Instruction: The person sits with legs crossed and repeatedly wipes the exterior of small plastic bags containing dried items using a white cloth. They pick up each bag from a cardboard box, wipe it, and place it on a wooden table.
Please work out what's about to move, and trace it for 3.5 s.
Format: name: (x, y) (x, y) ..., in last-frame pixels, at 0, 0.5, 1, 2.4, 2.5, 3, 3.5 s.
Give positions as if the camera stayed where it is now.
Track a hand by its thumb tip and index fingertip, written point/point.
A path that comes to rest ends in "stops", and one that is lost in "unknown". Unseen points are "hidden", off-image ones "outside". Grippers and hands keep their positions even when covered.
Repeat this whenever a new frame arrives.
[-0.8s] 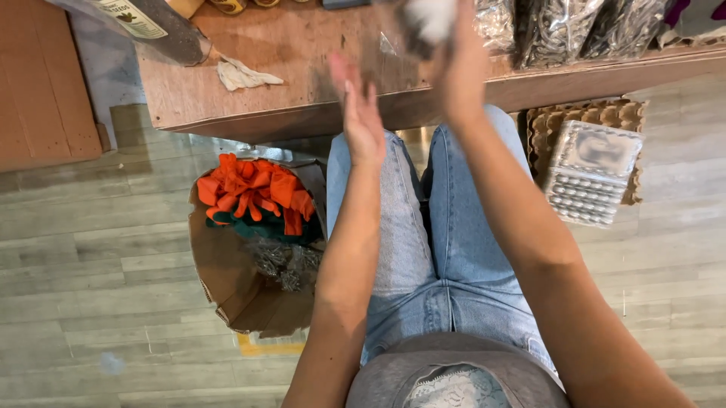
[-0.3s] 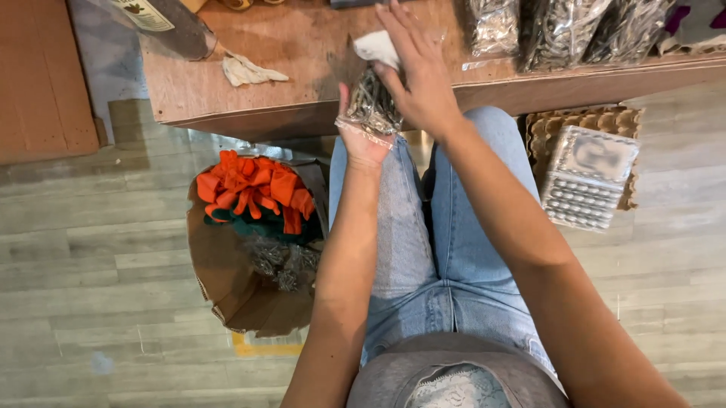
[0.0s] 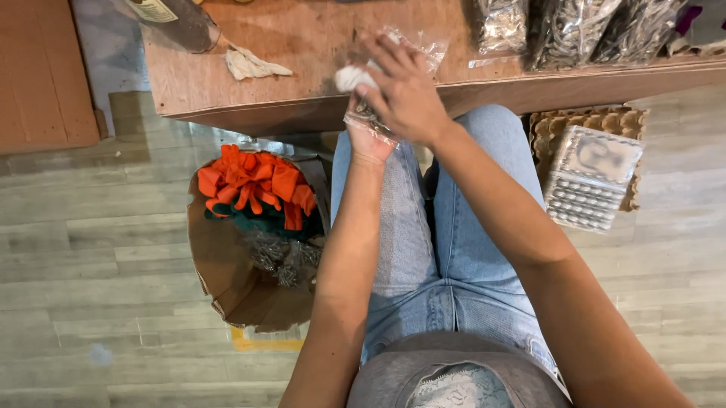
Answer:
small clear plastic bag of dried fish: (378, 104) (381, 84) (380, 98) (396, 92) stops
white wiping cloth: (355, 78) (365, 134) (384, 69) (408, 20) (408, 24) (413, 27) (404, 16)
left hand: (355, 82)/(380, 69) (328, 70)/(379, 73) (341, 82)/(377, 72) (371, 93)/(386, 77) (371, 92)/(387, 74) (371, 91)/(386, 74) (369, 84)/(384, 69)
right hand: (356, 89)/(348, 65) (371, 136)/(359, 106) (389, 74)/(386, 51) (428, 22)/(420, 15) (429, 34)/(423, 24) (416, 42)/(423, 27) (410, 21)/(412, 20)

